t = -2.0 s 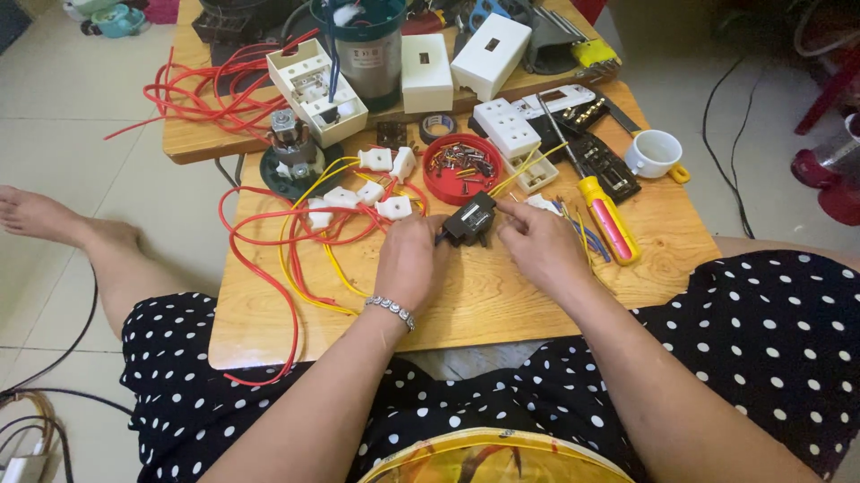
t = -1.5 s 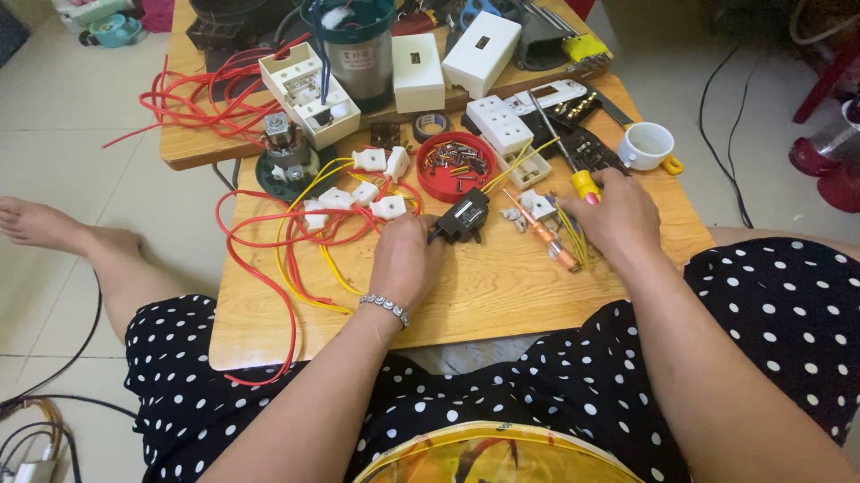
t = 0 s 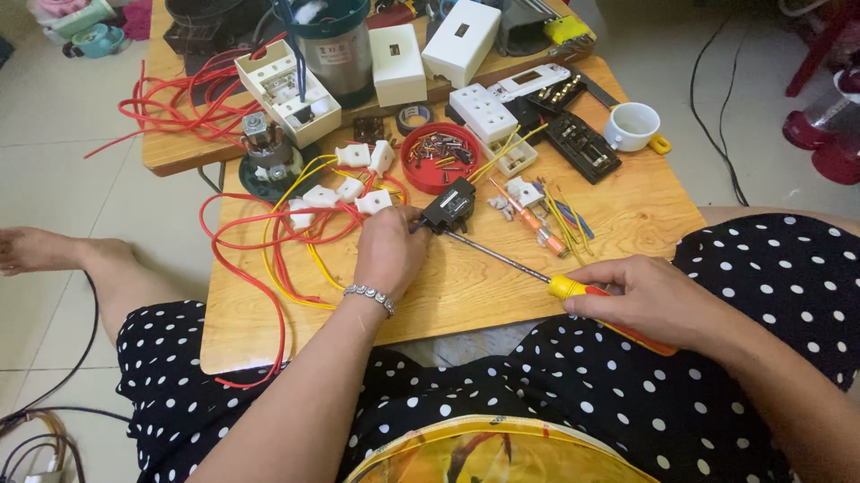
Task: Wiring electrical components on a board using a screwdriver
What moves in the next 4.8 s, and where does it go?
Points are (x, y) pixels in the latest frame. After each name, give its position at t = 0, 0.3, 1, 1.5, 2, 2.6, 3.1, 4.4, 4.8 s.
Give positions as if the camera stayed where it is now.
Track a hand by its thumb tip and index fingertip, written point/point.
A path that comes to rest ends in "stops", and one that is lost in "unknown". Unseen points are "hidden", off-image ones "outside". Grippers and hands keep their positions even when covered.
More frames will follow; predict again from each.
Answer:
yellow and red screwdriver: (562, 286) (563, 284) (569, 284) (572, 283) (577, 284) (570, 282) (567, 283) (545, 300) (545, 298)
left hand: (422, 234)/(425, 220) (422, 236)/(424, 227) (424, 239)/(417, 239) (425, 245)/(414, 250) (424, 239)/(420, 243) (423, 247)/(414, 252) (421, 241)/(411, 239) (411, 238)/(404, 228) (412, 238)/(408, 231)
right hand: (571, 307)/(575, 293) (576, 304)/(580, 286) (581, 303)/(580, 295) (585, 306)/(587, 289) (605, 318)/(590, 283) (594, 315)/(579, 283) (591, 297)/(581, 273) (565, 322)/(566, 316) (566, 341)/(560, 302)

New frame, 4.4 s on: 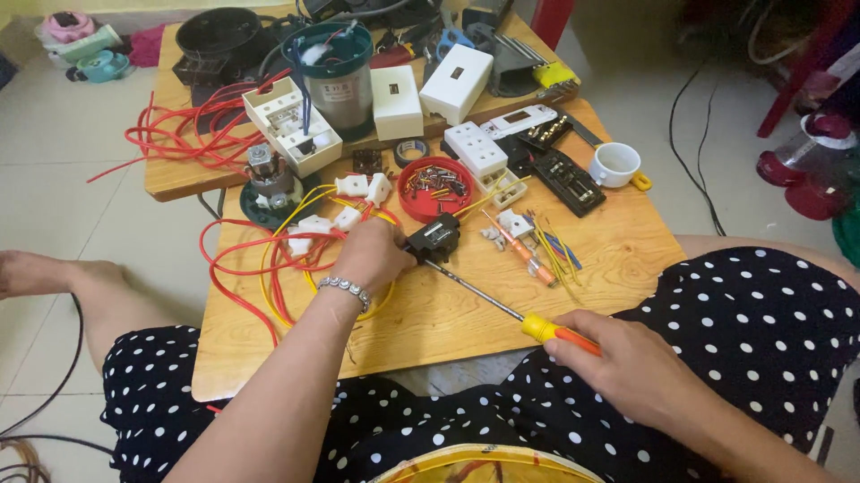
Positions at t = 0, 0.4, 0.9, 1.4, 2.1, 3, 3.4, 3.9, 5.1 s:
right hand: (554, 348)/(555, 343) (555, 367)/(549, 329) (552, 339)/(538, 345) (555, 356)/(544, 332) (560, 349)/(545, 325) (555, 353)/(549, 328) (549, 364)/(540, 330) (536, 367)/(538, 315) (539, 371)/(540, 338)

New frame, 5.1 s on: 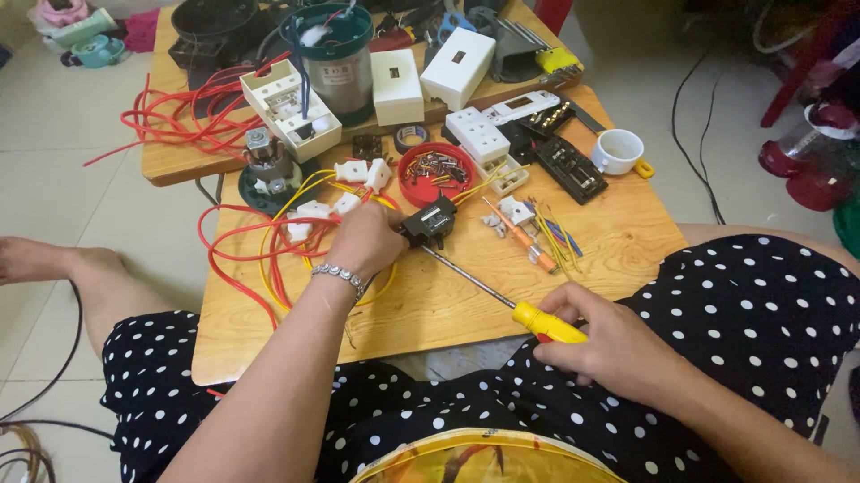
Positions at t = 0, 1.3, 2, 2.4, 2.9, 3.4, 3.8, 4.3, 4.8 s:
yellow and red screwdriver: (524, 314) (526, 314) (527, 313) (526, 315) (538, 315) stops
left hand: (395, 244)/(407, 230) (397, 242)/(410, 227) (397, 243)/(410, 226) (399, 245)/(410, 229) (409, 251)/(411, 249) (413, 250)/(406, 249) stops
right hand: (540, 358)/(541, 325) (539, 331)/(533, 335) (542, 328)/(533, 335) (536, 346)/(536, 332) (559, 321)/(546, 336) (569, 329)/(553, 306) (555, 348)/(545, 313) (558, 337)/(541, 326) (560, 329)/(548, 324)

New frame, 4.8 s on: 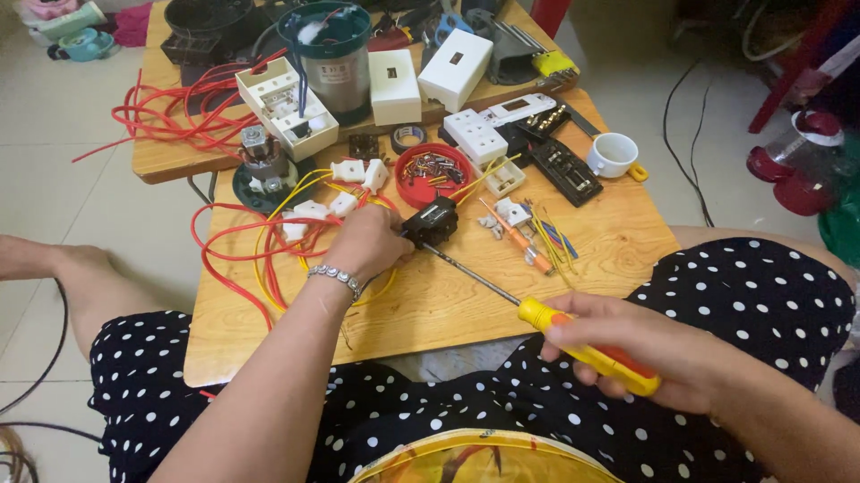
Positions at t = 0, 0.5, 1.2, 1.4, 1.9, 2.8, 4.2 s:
right hand: (554, 330)/(541, 325) (550, 353)/(535, 327) (561, 351)/(548, 305) (554, 326)/(538, 323) (554, 333)/(544, 304) (567, 354)/(547, 308) (568, 315)/(544, 317)

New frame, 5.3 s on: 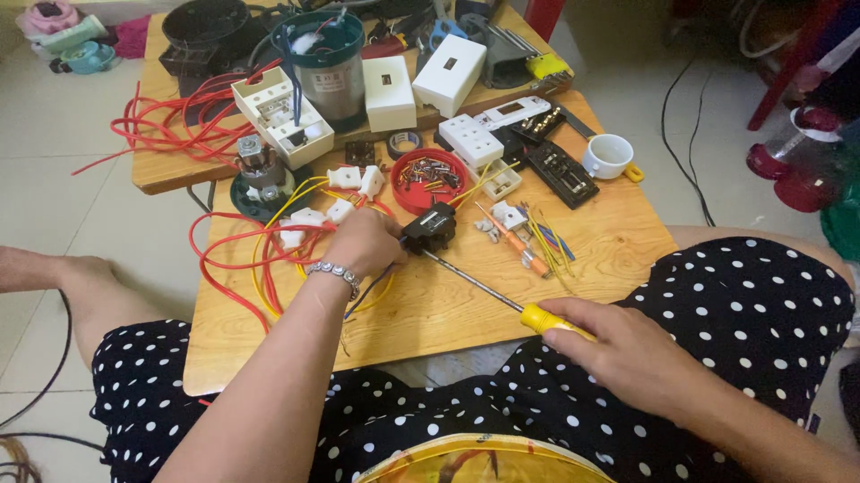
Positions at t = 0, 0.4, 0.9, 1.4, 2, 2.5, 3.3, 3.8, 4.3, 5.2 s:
right hand: (557, 336)/(546, 316) (552, 328)/(545, 333) (560, 363)/(527, 305) (557, 320)/(532, 310) (561, 332)/(548, 298) (559, 352)/(540, 324) (565, 351)/(548, 306) (552, 367)/(532, 317) (565, 311)/(546, 330) (555, 322)/(538, 312)

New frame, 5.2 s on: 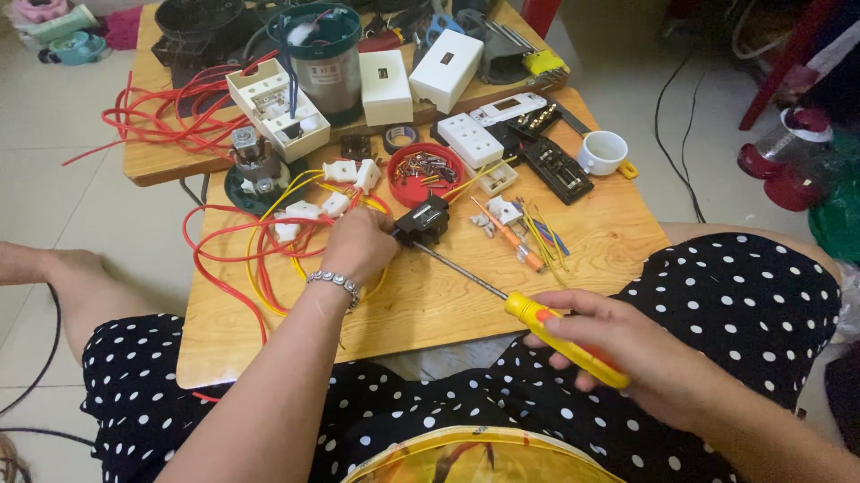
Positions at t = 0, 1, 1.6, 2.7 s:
yellow and red screwdriver: (517, 305) (541, 301) (534, 305) (521, 312)
left hand: (385, 246)/(392, 238) (395, 251)/(398, 252) (397, 253)/(397, 258) (397, 253)/(409, 239)
right hand: (550, 319)/(533, 309) (593, 357)/(559, 303) (585, 360)/(551, 305) (568, 373)/(539, 308)

